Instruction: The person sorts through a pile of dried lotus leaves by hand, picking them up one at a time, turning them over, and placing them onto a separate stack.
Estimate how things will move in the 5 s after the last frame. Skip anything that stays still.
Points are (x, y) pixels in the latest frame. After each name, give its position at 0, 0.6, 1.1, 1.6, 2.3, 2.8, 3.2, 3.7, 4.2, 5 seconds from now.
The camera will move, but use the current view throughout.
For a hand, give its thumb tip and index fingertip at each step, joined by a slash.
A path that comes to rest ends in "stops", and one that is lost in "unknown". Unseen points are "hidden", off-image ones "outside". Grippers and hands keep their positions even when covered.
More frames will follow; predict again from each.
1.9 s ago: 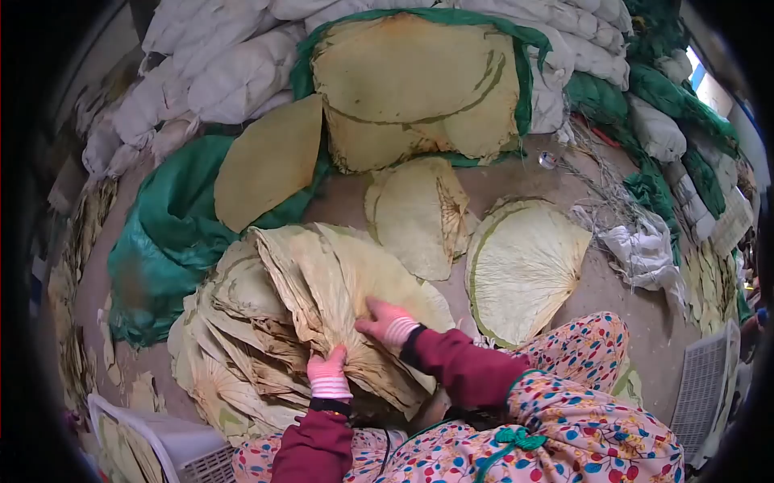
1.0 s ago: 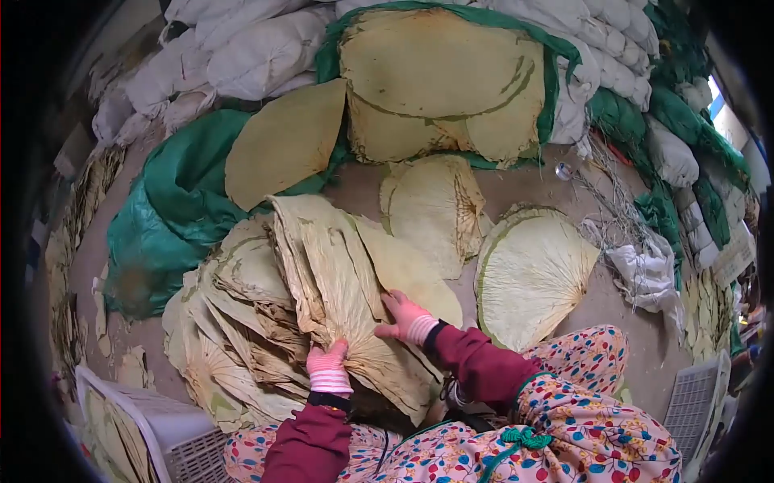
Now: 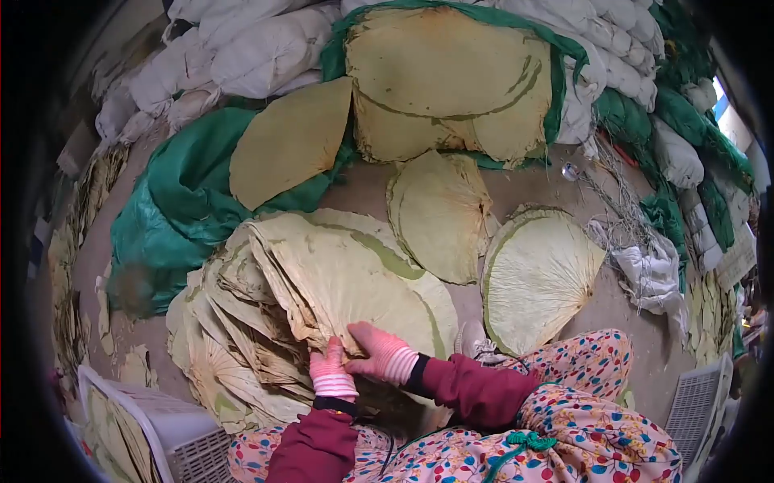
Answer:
bunch of dried lotus leaves: (317, 290) (333, 303) (320, 304) (323, 293) (345, 297) (352, 295) (366, 295) (347, 305) (359, 306) (331, 297)
pale dried lotus leaf: (363, 296) (410, 261) (361, 299) (358, 318) (571, 284) (577, 278) stops
greenish dried lotus leaf: hidden hidden hidden hidden (429, 325) (483, 271) (454, 223) stops
brown-spotted dried lotus leaf: hidden hidden hidden hidden hidden hidden hidden (363, 291) (460, 246) (437, 207)
left hand: (333, 337)/(326, 333) (324, 337)/(312, 334) (323, 339)/(316, 333) (347, 336)/(329, 339) (362, 341)/(340, 336) (357, 335)/(343, 330) (365, 333)/(349, 325) (346, 334)/(330, 330) (330, 331)/(312, 331) (324, 330)/(309, 331)
right hand: (353, 363)/(356, 328) (449, 269)/(456, 267) (377, 348)/(377, 316) (376, 360)/(373, 350) (513, 281)/(539, 250) (514, 267)/(522, 267) (480, 274)/(513, 240) (383, 359)/(376, 335) (511, 248)/(514, 248) (537, 190)/(536, 182)

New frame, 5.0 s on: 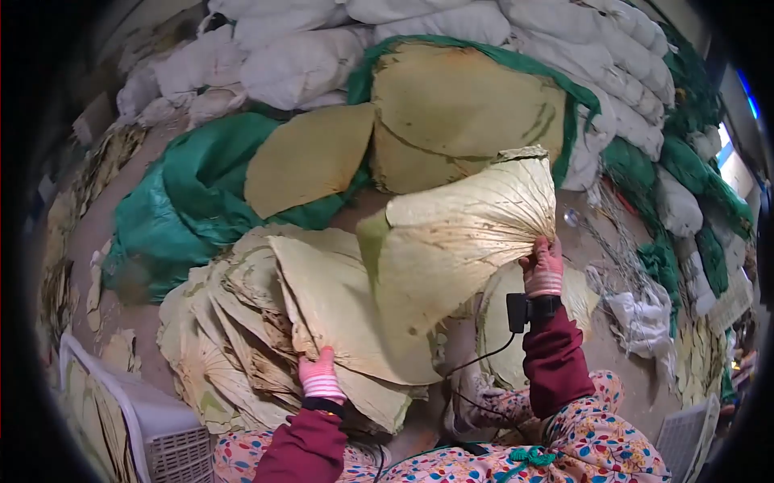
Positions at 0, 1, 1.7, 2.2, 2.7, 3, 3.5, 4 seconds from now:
bunch of dried lotus leaves: (339, 314) (359, 338) (387, 344) (368, 359) (376, 339) (370, 345) (369, 347) (367, 329)
brown-spotted dried lotus leaf: (453, 242) (312, 162) stops
pale ribbed lotus leaf: hidden (406, 277) (539, 319) stops
folded dried lotus leaf: hidden hidden hidden (372, 336) (436, 294) (402, 308) (375, 330) (435, 255)
left hand: (329, 345)/(312, 344) (334, 346)/(310, 348) (379, 359)/(352, 339) (381, 366)/(360, 346) (355, 354)/(339, 335) (347, 356)/(333, 337) (374, 359)/(363, 342) (356, 355)/(329, 338)
right hand: (543, 234)/(543, 227) (445, 293)/(446, 289) (421, 338)/(431, 310) (373, 353)/(374, 346) (422, 335)/(418, 314) (420, 315)/(422, 297) (379, 363)/(377, 349) (436, 321)/(437, 304)

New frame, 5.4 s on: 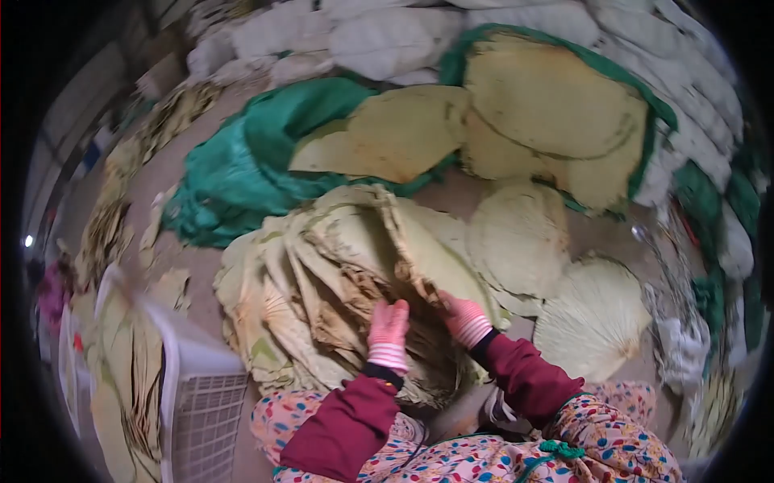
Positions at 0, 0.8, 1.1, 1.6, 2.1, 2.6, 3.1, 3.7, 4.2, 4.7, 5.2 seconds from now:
bunch of dried lotus leaves: (411, 254) (421, 283) (403, 273) (409, 274) (416, 274) (398, 272) (438, 288) (436, 269) (422, 282) (440, 289) (432, 297)
green-edged dried lotus leaf: hidden (511, 283) (447, 275) (479, 253) (539, 256) (555, 258) stops
pale ribbed lotus leaf: hidden hidden hidden hidden hidden (488, 272) (609, 286) (638, 318) stops
pale dried lotus leaf: hidden hidden hidden hidden hidden hidden hidden (479, 281) (472, 283) (535, 282) (481, 284)
left hand: (400, 306)/(397, 302) (403, 329)/(392, 317) (413, 326)/(392, 308) (404, 327)/(377, 306) (398, 318)/(373, 303) (416, 322)/(394, 304) (409, 325)/(386, 304) (431, 322)/(416, 314) (437, 332)/(422, 321) (446, 330)/(442, 323) (441, 337)/(437, 326)
right hand: (440, 313)/(440, 293) (539, 280)/(545, 266) (440, 358)/(448, 321) (517, 282)/(513, 277) (562, 253)/(569, 238) (439, 344)/(439, 323) (650, 307)/(662, 300) (440, 351)/(444, 334) (466, 341)/(465, 336) (492, 345)/(498, 317) (499, 329)/(498, 322)

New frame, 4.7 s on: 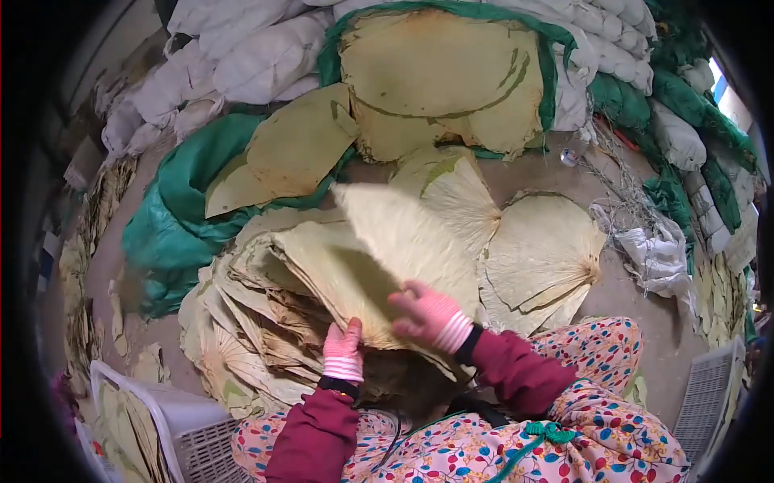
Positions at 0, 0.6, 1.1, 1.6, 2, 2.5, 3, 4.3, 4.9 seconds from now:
bunch of dried lotus leaves: (339, 284) (338, 293) (338, 277) (365, 281) (371, 286) (334, 271) (329, 270) (345, 294) (349, 299)
pale dried lotus leaf: (411, 248) (373, 267) (406, 253) (437, 227) (541, 249) (503, 234) stops
folded dried lotus leaf: hidden hidden hidden hidden hidden (369, 270) (390, 233) hidden (408, 207)
dried lotus leaf with dark patches: hidden hidden hidden hidden hidden hidden hidden (437, 214) (476, 195)
left hand: (356, 321)/(354, 315) (358, 328)/(355, 319) (366, 325)/(364, 313) (354, 325)/(351, 314) (348, 318)/(345, 307) (354, 322)/(351, 312) (340, 324)/(336, 314) (337, 328)/(327, 325) (336, 327)/(327, 328)
right hand: (402, 323)/(400, 293) (417, 303)/(417, 296) (394, 338)/(392, 307) (493, 246)/(491, 238) (540, 251)/(557, 224) (371, 341)/(371, 321) (433, 258)/(434, 253) (511, 228)/(514, 226) (534, 208)/(537, 202)

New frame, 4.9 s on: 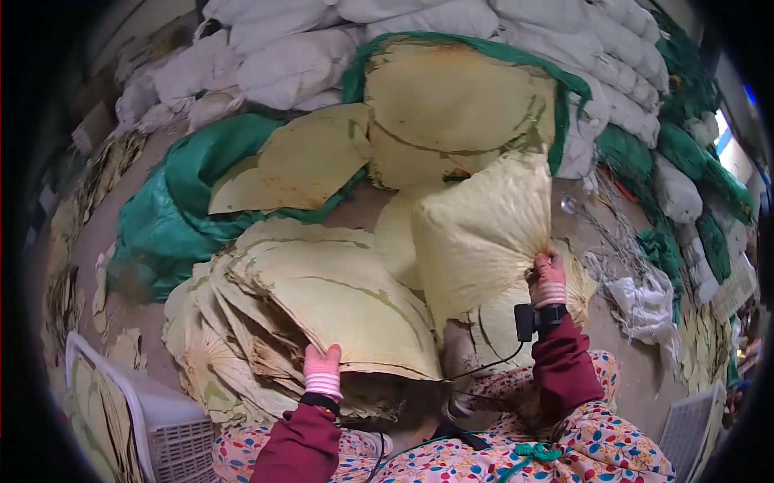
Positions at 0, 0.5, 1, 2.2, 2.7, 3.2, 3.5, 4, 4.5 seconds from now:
bunch of dried lotus leaves: (351, 320) (320, 309) (331, 307) (335, 319) hidden hidden hidden hidden hidden
dried lotus leaf with dark patches: (484, 235) (321, 145) (302, 163) stops
pale ribbed lotus leaf: hidden hidden (354, 300) (371, 269) (530, 257) (529, 290) stops
bunch of dried lotus leaves: hidden hidden hidden hidden (325, 274) (325, 274) (303, 270) (290, 276) (299, 306)
left hand: (335, 346)/(325, 346) (320, 345)/(315, 347) (332, 339)/(338, 345) (342, 349)/(347, 342) (342, 345)/(337, 335) (317, 335)/(307, 328) (312, 336)/(306, 329) (302, 342)/(301, 333) (316, 355)/(306, 348)
right hand: (539, 254)/(541, 248) (379, 192)/(398, 186) (353, 347)/(352, 332) (390, 332)/(384, 309) (570, 274)/(587, 267) (332, 331)/(336, 298) (314, 322)/(326, 302) (329, 316)/(335, 307) (340, 388)/(337, 357)

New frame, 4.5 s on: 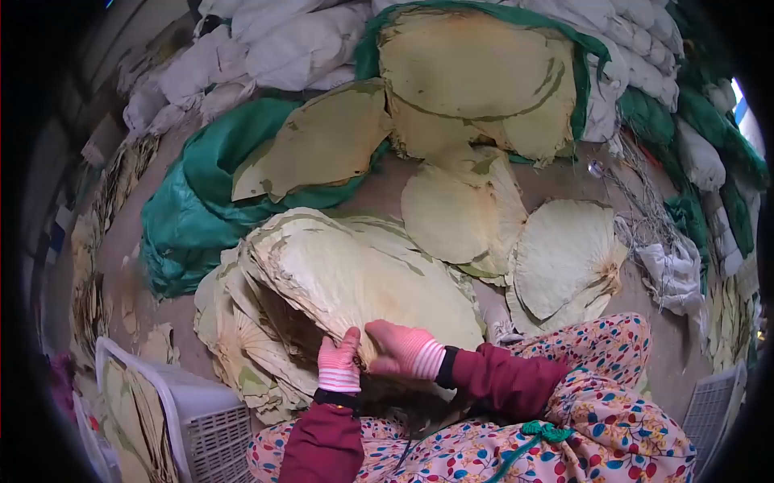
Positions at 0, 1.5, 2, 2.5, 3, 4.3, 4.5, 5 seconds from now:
bunch of dried lotus leaves: (333, 278) (347, 276) (378, 286) (394, 285) (355, 277) (376, 284) (375, 283) (346, 288)
pale ribbed lotus leaf: (375, 284) (408, 275) (480, 226) (573, 261) stops
folded dried lotus leaf: hidden hidden hidden hidden (385, 272) (465, 195) (417, 189) (379, 272)
left hand: (352, 329)/(341, 323) (368, 326)/(346, 318) (360, 324)/(342, 317) (364, 320)/(345, 313) (375, 324)/(353, 312) (369, 328)/(354, 315) (374, 326)/(356, 315) (383, 329)/(360, 317)
right hand: (377, 362)/(374, 329) (392, 349)/(389, 330) (544, 231)/(544, 233) (593, 256)/(615, 237) (389, 351)/(386, 319) (521, 216)/(528, 215) (455, 277)/(453, 260) (415, 312)/(416, 311)

